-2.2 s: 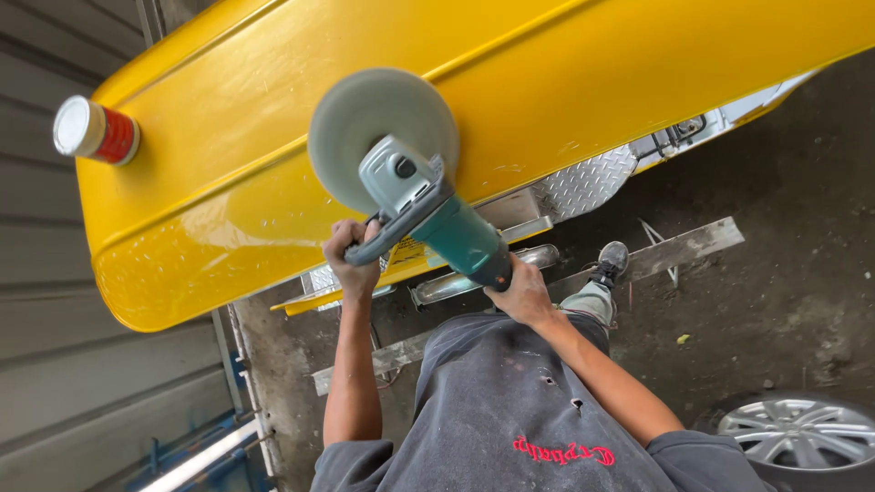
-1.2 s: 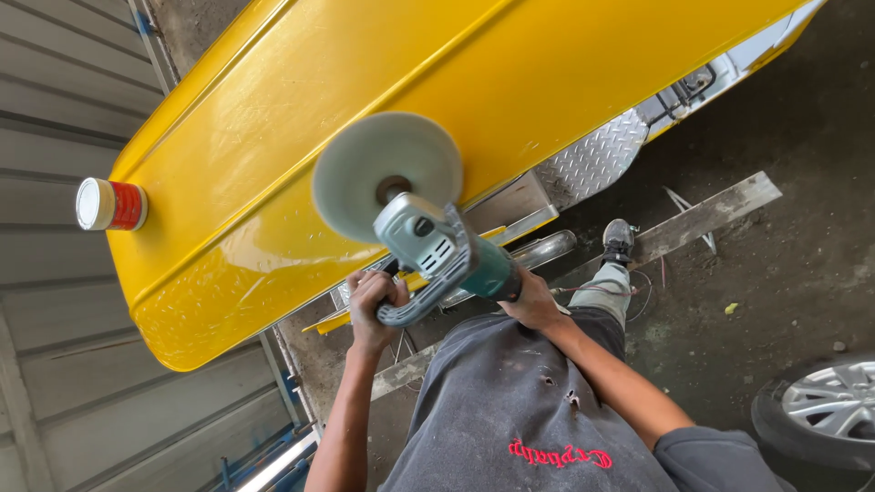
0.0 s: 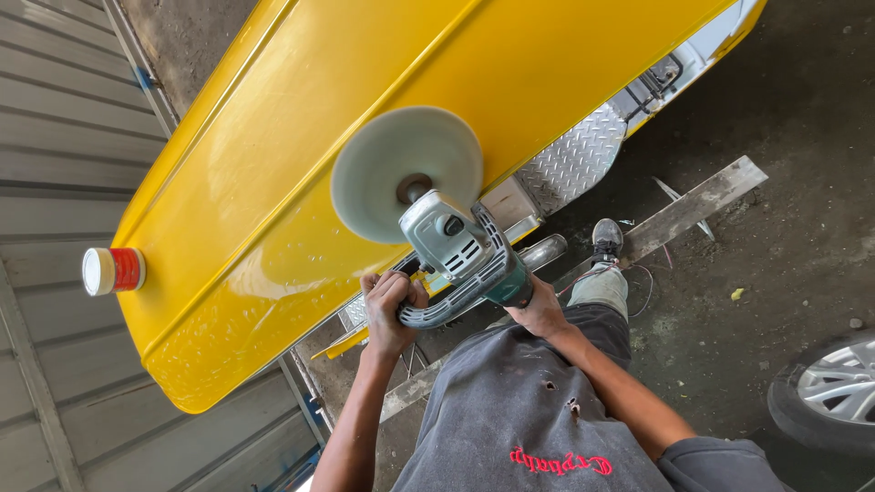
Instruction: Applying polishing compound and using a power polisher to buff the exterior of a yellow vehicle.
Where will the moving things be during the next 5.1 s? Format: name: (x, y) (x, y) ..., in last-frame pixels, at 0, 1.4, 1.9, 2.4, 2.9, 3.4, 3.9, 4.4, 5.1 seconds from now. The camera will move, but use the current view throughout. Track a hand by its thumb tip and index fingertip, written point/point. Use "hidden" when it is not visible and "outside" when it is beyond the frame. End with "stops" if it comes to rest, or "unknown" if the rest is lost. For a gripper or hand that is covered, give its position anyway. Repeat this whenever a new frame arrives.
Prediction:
teal power polisher with white pad: (454, 239) (477, 226) (407, 265) (411, 269) (454, 247) (503, 221) (568, 176) (549, 172) (459, 243)
left hand: (419, 284)/(407, 303) (443, 273)/(429, 293) (382, 311)/(371, 331) (386, 313)/(375, 331) (425, 295)/(414, 313) (471, 269)/(459, 289) (521, 249)/(511, 241) (506, 250)/(496, 236) (424, 300)/(414, 313)
right hand: (502, 301)/(510, 276) (532, 291)/(536, 264) (487, 300)/(490, 271) (495, 305)/(497, 271) (518, 305)/(523, 273) (550, 293)/(558, 265) (579, 275)/(590, 268) (579, 281)/(589, 271) (533, 313)/(539, 282)

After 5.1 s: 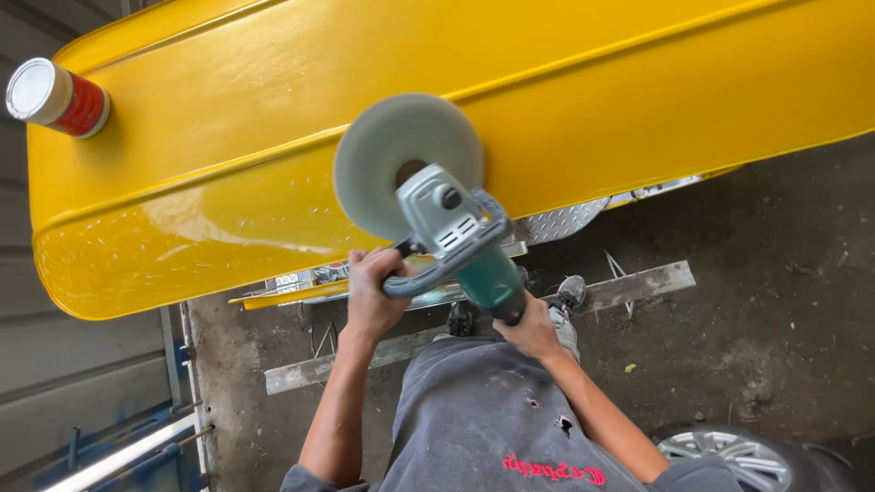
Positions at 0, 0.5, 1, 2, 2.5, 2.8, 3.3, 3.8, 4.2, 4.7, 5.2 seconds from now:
teal power polisher with white pad: (454, 230) (491, 217) (561, 178) (383, 136) (264, 153) (256, 123) (295, 112) (448, 117) (419, 161) (305, 174) (223, 195)
left hand: (408, 272)/(397, 281) (444, 259)/(435, 250) (495, 159)/(490, 158) (298, 157)/(314, 158) (210, 157)/(216, 155) (205, 136)/(217, 141) (210, 137)/(220, 131) (372, 128)/(382, 130) (358, 138)/(383, 149) (237, 150)/(261, 173) (130, 202)/(163, 224)
right hand: (496, 319)/(508, 292) (542, 337)/(558, 313) (672, 311)/(689, 301) (568, 174)/(573, 161) (411, 189)/(419, 178) (365, 127)/(371, 116) (466, 139)/(472, 126) (611, 197)/(618, 186) (526, 260)/(540, 253) (414, 302)/(406, 277) (317, 292)/(314, 279)

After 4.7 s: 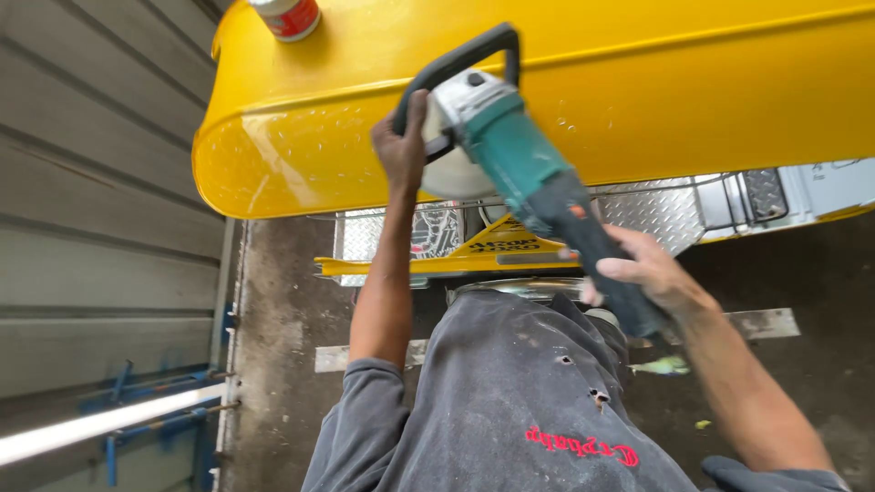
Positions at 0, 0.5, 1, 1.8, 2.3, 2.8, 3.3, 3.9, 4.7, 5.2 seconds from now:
teal power polisher with white pad: (492, 126) (388, 140) (462, 140) (541, 174) (402, 181) (388, 181) (534, 148) (614, 151) (448, 157) (436, 177)
left hand: (419, 96)/(424, 127) (286, 135)/(303, 166) (366, 131)/(374, 160) (499, 166)/(486, 168) (330, 196)/(337, 203) (301, 189)/(315, 211) (476, 113)/(479, 122) (579, 100)/(571, 122) (382, 137)/(381, 162) (359, 172)/(361, 196)
right hand: (601, 269)/(572, 250) (479, 250)/(463, 241) (541, 285)/(523, 241) (591, 300)/(582, 286) (481, 278)/(476, 258) (471, 291)/(470, 265) (614, 290)/(599, 279) (703, 289)/(683, 289) (522, 274)/(511, 267) (500, 312)/(510, 276)

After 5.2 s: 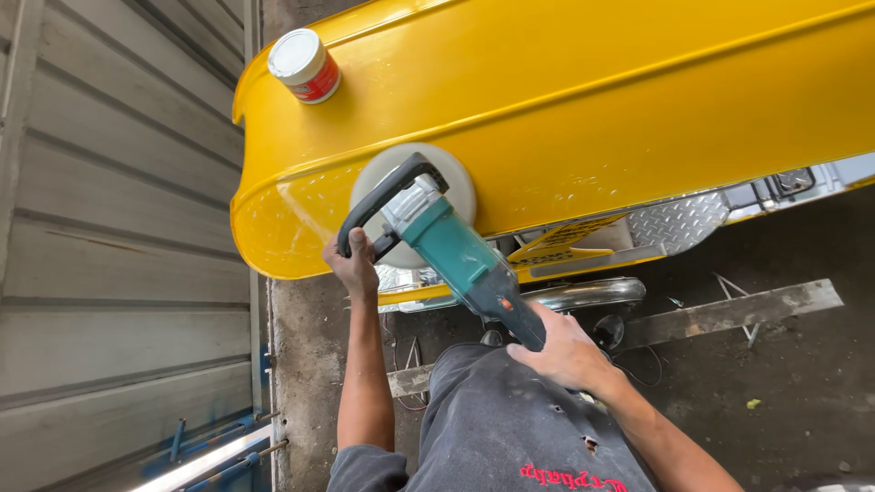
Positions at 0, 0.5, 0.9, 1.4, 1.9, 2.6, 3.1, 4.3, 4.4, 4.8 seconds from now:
teal power polisher with white pad: (429, 223) (601, 201) (621, 201) (439, 213) (411, 218) (523, 203) (604, 185) (601, 187) (645, 178) (686, 187)
left hand: (355, 231)/(363, 249) (562, 177)/(554, 184) (603, 183)/(588, 178) (393, 220)/(374, 230) (365, 235)/(350, 241) (487, 207)/(459, 222) (572, 179)/(543, 194) (543, 171)/(518, 164) (593, 159)/(571, 157) (641, 165)/(615, 150)
right hand: (511, 352)/(520, 310) (624, 371)/(642, 361) (631, 349)/(639, 338) (500, 322)/(510, 310) (473, 311)/(481, 298) (544, 311)/(550, 302) (589, 313)/(594, 305) (632, 333)/(639, 324) (664, 338)/(672, 334) (680, 346)/(686, 339)

